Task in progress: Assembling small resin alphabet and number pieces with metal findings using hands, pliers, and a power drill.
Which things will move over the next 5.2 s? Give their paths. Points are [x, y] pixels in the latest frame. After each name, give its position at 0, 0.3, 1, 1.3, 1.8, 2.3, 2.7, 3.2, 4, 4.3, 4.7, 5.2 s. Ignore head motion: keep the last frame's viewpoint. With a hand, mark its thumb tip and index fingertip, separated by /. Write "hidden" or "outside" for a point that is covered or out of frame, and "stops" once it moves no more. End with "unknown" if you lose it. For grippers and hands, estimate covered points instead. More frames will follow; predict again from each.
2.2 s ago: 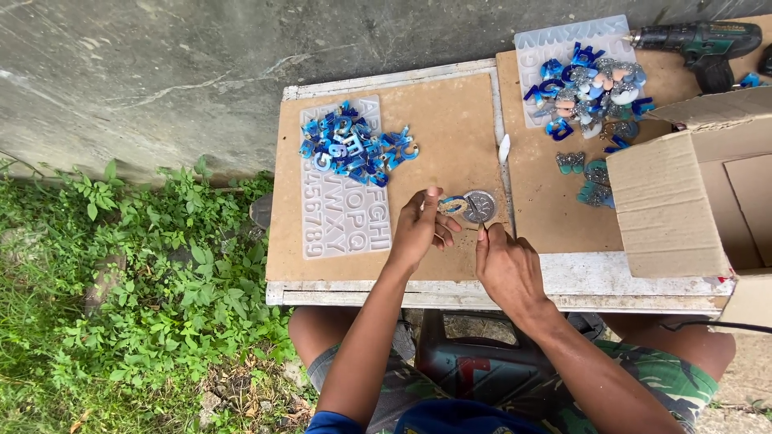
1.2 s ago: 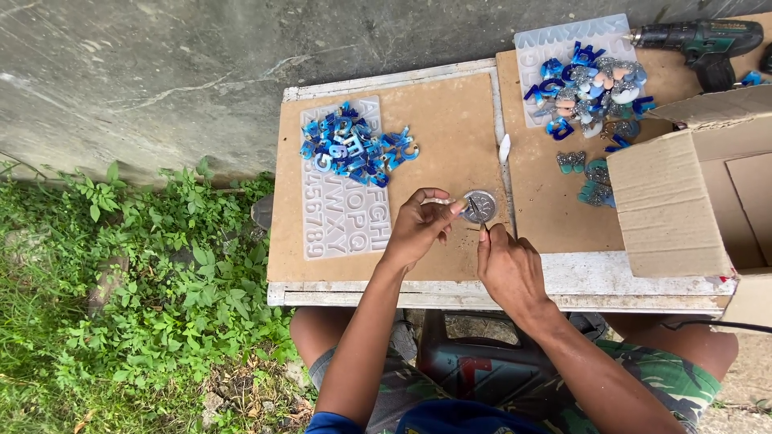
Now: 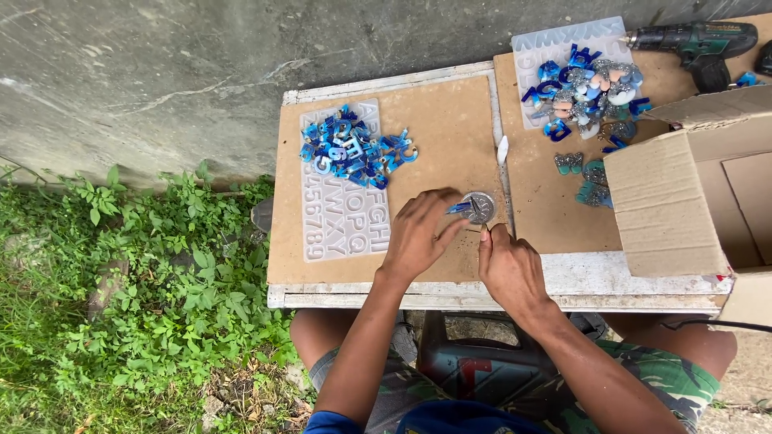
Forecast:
left hand: [469, 221]/[467, 196] [444, 195]/[449, 196] [442, 186]/[452, 197] [459, 214]/[448, 188] [445, 188]/[450, 199] [465, 207]/[448, 186] [453, 200]/[448, 194] [470, 210]/[466, 186] [466, 210]/[459, 180] [464, 212]/[472, 191] [458, 211]/[472, 201] [455, 206]/[459, 201]

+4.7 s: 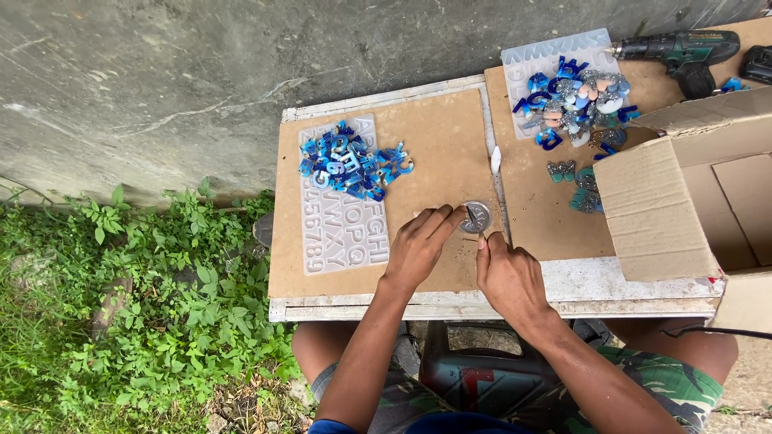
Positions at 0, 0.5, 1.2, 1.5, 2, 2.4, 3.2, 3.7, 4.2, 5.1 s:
black-handled pliers: [478, 227] [479, 225] [532, 221] [511, 219] [481, 230] [485, 228] [487, 223] [484, 225] [484, 224] [562, 214]
left hand: [452, 221]/[465, 211] [450, 217]/[453, 212] [449, 222]/[453, 239] [463, 218]/[454, 203] [454, 215]/[452, 201] [464, 220]/[450, 197] [470, 224]/[464, 213] [463, 220]/[462, 210] [463, 221]/[460, 214] [460, 218]/[438, 201]
right hand: [481, 243]/[490, 256] [480, 243]/[487, 255] [520, 226]/[533, 238] [510, 229]/[510, 239] [478, 242]/[488, 249] [484, 243]/[493, 251] [491, 240]/[500, 253] [491, 241]/[497, 253] [491, 239]/[497, 253] [556, 226]/[573, 232]

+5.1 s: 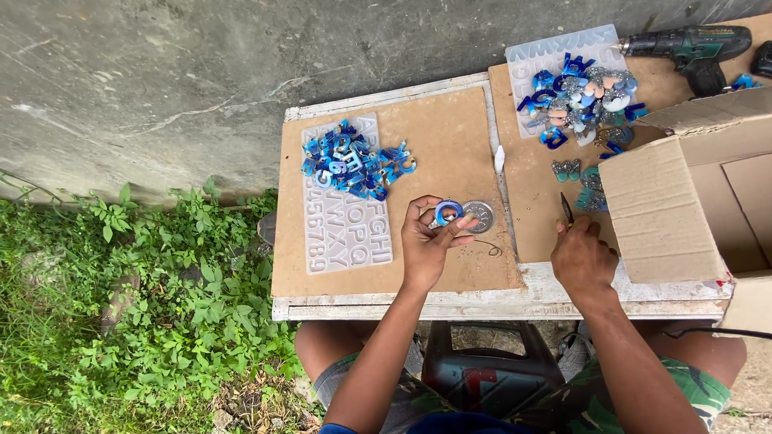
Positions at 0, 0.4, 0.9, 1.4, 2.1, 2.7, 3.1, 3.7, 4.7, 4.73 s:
blue resin letter O: [449, 213] [431, 219] [443, 239] [444, 243] [445, 243] [447, 239] [456, 233] [457, 234] [455, 227] [452, 225]
thin bent wire: [486, 245] [486, 245] [478, 240] [488, 225] [479, 224] [470, 226] [468, 227] [471, 228] [480, 222] [483, 220]
left hand: [463, 218]/[442, 201] [443, 221]/[426, 212] [455, 242]/[439, 234] [456, 247]/[441, 237] [458, 247]/[443, 236] [436, 229]/[447, 230] [445, 222]/[456, 220] [449, 221]/[459, 220] [443, 220]/[453, 216] [442, 220]/[448, 214]
right hand: [562, 226]/[579, 232] [555, 230]/[576, 221] [490, 247]/[492, 242] [498, 230]/[497, 226] [493, 230]/[491, 226] [492, 234]/[490, 232] [488, 236]/[488, 234] [489, 237]/[490, 234] [499, 232]/[498, 231] [502, 230]/[501, 228]

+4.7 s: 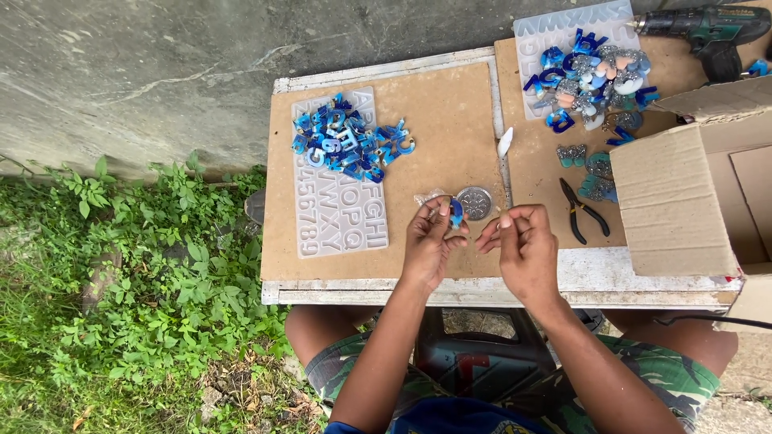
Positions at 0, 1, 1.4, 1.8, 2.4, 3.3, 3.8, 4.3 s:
blue resin letter O: [455, 212] [446, 225] [447, 222] [448, 221] [448, 222] [439, 212] [454, 213] [461, 213]
thin bent wire: [496, 211] [483, 209] [470, 219] [470, 218] [469, 219] [484, 231] stops
left hand: [445, 207]/[451, 200] [445, 229]/[445, 224] [445, 226]/[444, 223] [446, 227]/[445, 222] [447, 226]/[446, 221] [447, 217]/[436, 205] [463, 221]/[451, 204] [470, 224]/[457, 202]
right hand: [508, 219]/[506, 217] [496, 211]/[493, 210] [484, 226]/[486, 226] [482, 226]/[482, 226] [482, 225]/[482, 226] [491, 222]/[489, 223] [480, 235]/[482, 235] [481, 235]/[483, 232]

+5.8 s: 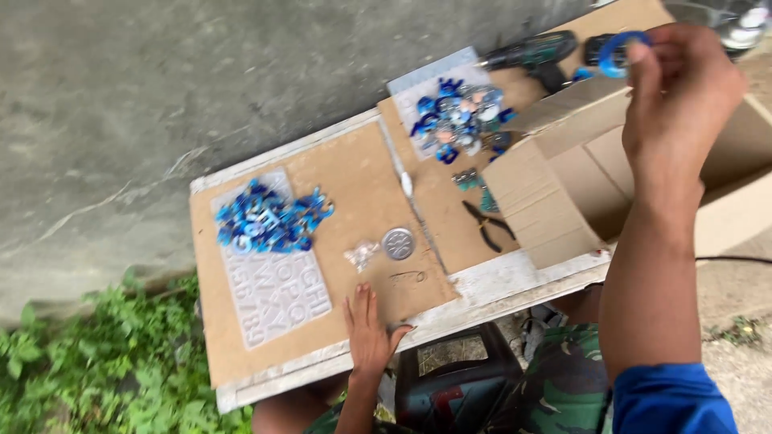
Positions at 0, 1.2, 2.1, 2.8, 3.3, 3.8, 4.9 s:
blue resin letter O: [624, 54] [576, 187] [550, 192] stops
small blue resin letter: hidden hidden hidden hidden hidden [295, 212] [409, 280]
left hand: [413, 329]/[371, 290] [403, 322]/[376, 290] [407, 321]/[380, 293] [402, 324]/[374, 295] [401, 327]/[375, 297] [398, 325]/[371, 296] [424, 292]/[402, 259]
right hand: [638, 41]/[648, 39] [575, 166]/[574, 185] [457, 158]/[482, 126] [315, 216]/[278, 205] [301, 214]/[293, 217] [290, 214]/[282, 199] [411, 288]/[411, 272]

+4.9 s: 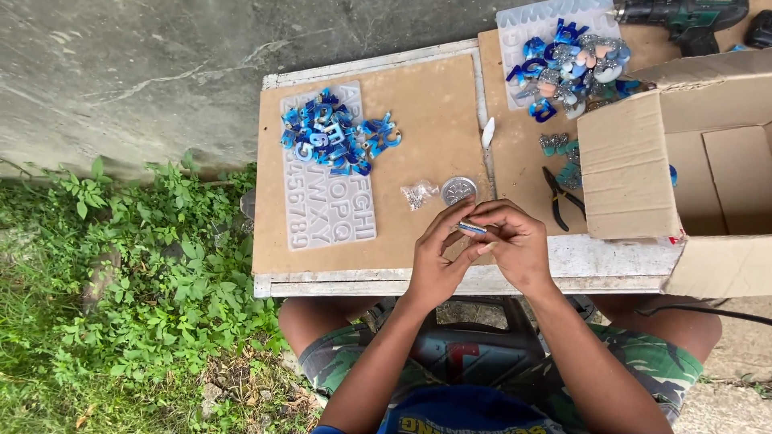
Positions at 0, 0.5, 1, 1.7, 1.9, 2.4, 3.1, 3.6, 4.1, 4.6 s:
small blue resin letter: [472, 228] [463, 224] [434, 238] [424, 226] [423, 229] [424, 232] [422, 233] [440, 238] [444, 233] [424, 230]
left hand: [486, 244]/[473, 204] [432, 227]/[455, 198] [441, 240]/[439, 237] [430, 231]/[416, 232] [432, 232]/[418, 233] [432, 234]/[417, 235] [431, 233]/[415, 235] [450, 240]/[439, 240] [454, 235]/[446, 236] [428, 231]/[430, 224]
right hand: [468, 237]/[473, 221] [460, 232]/[462, 221] [444, 245]/[439, 235] [424, 197]/[428, 202] [421, 200]/[427, 204] [421, 197]/[420, 196] [431, 174]/[432, 176] [438, 193]/[436, 201] [449, 192]/[452, 195] [460, 202]/[463, 202]

